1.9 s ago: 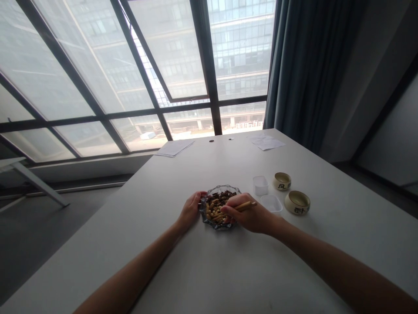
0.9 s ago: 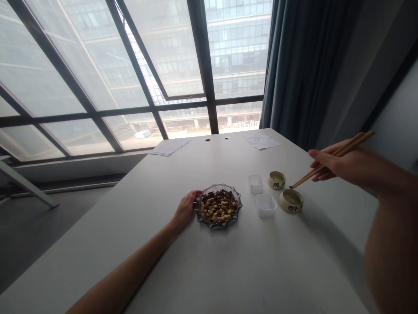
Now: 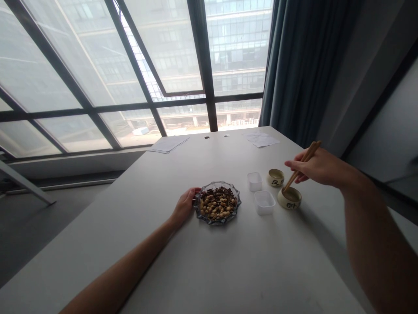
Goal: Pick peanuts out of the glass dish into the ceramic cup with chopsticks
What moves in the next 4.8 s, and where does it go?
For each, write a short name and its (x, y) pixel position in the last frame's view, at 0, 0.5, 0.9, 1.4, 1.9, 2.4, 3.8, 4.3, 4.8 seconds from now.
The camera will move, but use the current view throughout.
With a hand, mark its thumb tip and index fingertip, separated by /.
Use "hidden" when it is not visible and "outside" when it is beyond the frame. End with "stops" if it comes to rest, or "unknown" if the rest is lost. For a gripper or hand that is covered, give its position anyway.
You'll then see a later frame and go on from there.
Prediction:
wooden chopsticks: (300, 167) (244, 192) (239, 195) (236, 198) (249, 184) (328, 160) (240, 199) (237, 199) (321, 162)
peanut: hidden hidden hidden hidden (217, 203) (283, 186) hidden hidden hidden
right hand: (281, 166)/(288, 170) (227, 194)/(230, 202) (226, 196)/(230, 204) (221, 201)/(226, 209) (234, 178)/(239, 189) (302, 150)/(305, 162) (226, 203)/(231, 211) (224, 197)/(231, 208) (293, 155)/(295, 167)

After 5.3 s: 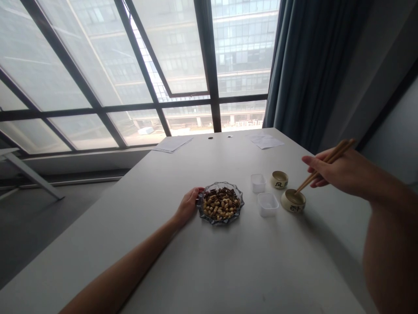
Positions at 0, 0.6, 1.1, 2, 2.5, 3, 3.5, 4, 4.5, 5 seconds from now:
wooden chopsticks: (323, 167) (297, 173) (295, 166) (241, 203) (293, 173) (302, 168) (310, 164) (243, 199) (242, 202) (283, 174)
right hand: (301, 158)/(305, 167) (278, 172)/(286, 178) (272, 163)/(275, 172) (227, 203)/(234, 214) (270, 170)/(273, 179) unknown

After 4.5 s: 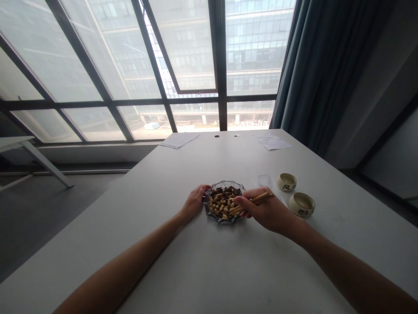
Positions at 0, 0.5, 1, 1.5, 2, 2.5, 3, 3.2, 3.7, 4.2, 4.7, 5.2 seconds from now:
wooden chopsticks: (252, 201) (298, 175) (327, 172) (327, 167) (276, 180) (253, 200) (250, 207) stops
peanut: hidden (248, 185) (306, 198) hidden hidden hidden hidden hidden hidden hidden hidden hidden
right hand: (235, 200)/(242, 213) (276, 167)/(275, 178) (306, 163)/(314, 173) (308, 159)/(312, 165) (263, 174)/(262, 183) (237, 199)/(245, 210) (233, 212)/(241, 220) (232, 210)/(238, 217) (232, 208)/(238, 215) (233, 203)/(242, 215) (235, 205)/(243, 216) (233, 205)/(246, 217)

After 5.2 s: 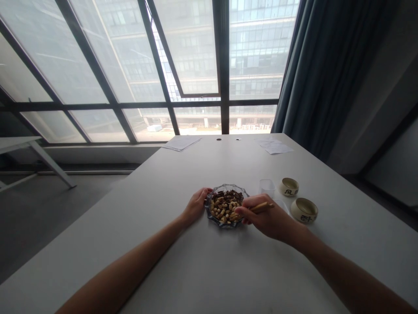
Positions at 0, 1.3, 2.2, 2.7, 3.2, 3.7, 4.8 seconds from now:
wooden chopsticks: (251, 210) (317, 183) (252, 209) (252, 210) (249, 212) (267, 198) (257, 213)
left hand: (208, 189)/(214, 192) (209, 188)/(214, 191) (208, 188)/(214, 192) (208, 188)/(214, 192) (209, 188)/(214, 192) (209, 188)/(214, 192) (192, 189)/(199, 192)
right hand: (236, 209)/(248, 222) (298, 177)/(307, 185) (234, 206)/(244, 218) (236, 207)/(245, 219) (233, 210)/(241, 220) (247, 197)/(254, 206) (245, 209)/(246, 219)

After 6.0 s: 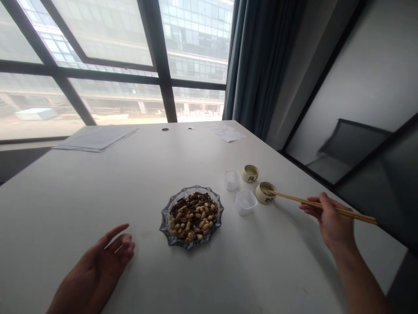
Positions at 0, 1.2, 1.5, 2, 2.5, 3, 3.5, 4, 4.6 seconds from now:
wooden chopsticks: (319, 206) (240, 236) (235, 239) (239, 237) (239, 238) (249, 232) (337, 209) (323, 215) (274, 224)
peanut: hidden hidden hidden hidden hidden (194, 222) (273, 174) hidden hidden
right hand: (317, 191)/(310, 199) (232, 229)/(226, 241) (224, 237)/(222, 248) (232, 228)/(224, 241) (225, 232)/(224, 246) (238, 221)/(232, 231) (346, 192)/(324, 199) (320, 201)/(311, 206) (269, 213)/(260, 220)

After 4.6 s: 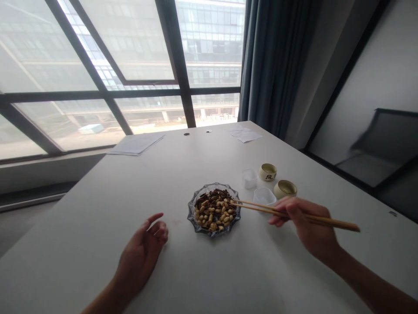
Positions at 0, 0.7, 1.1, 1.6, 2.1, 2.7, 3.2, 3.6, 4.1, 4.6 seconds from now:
wooden chopsticks: (293, 215) (253, 218) (279, 211) (358, 205) (352, 207) (249, 224) (246, 229) (275, 210) (359, 210) (351, 214)
peanut: hidden hidden (222, 206) (291, 178) hidden hidden hidden hidden hidden hidden
peanut: hidden hidden hidden hidden hidden hidden hidden (218, 202) (292, 181) hidden
right hand: (288, 204)/(279, 211) (243, 209)/(240, 219) (273, 198)/(266, 206) (362, 188)/(345, 196) (351, 192)/(336, 198) (241, 222)/(236, 229) (237, 225)/(230, 234) (271, 198)/(260, 205) (361, 193)/(343, 200) (344, 199)/(336, 203)

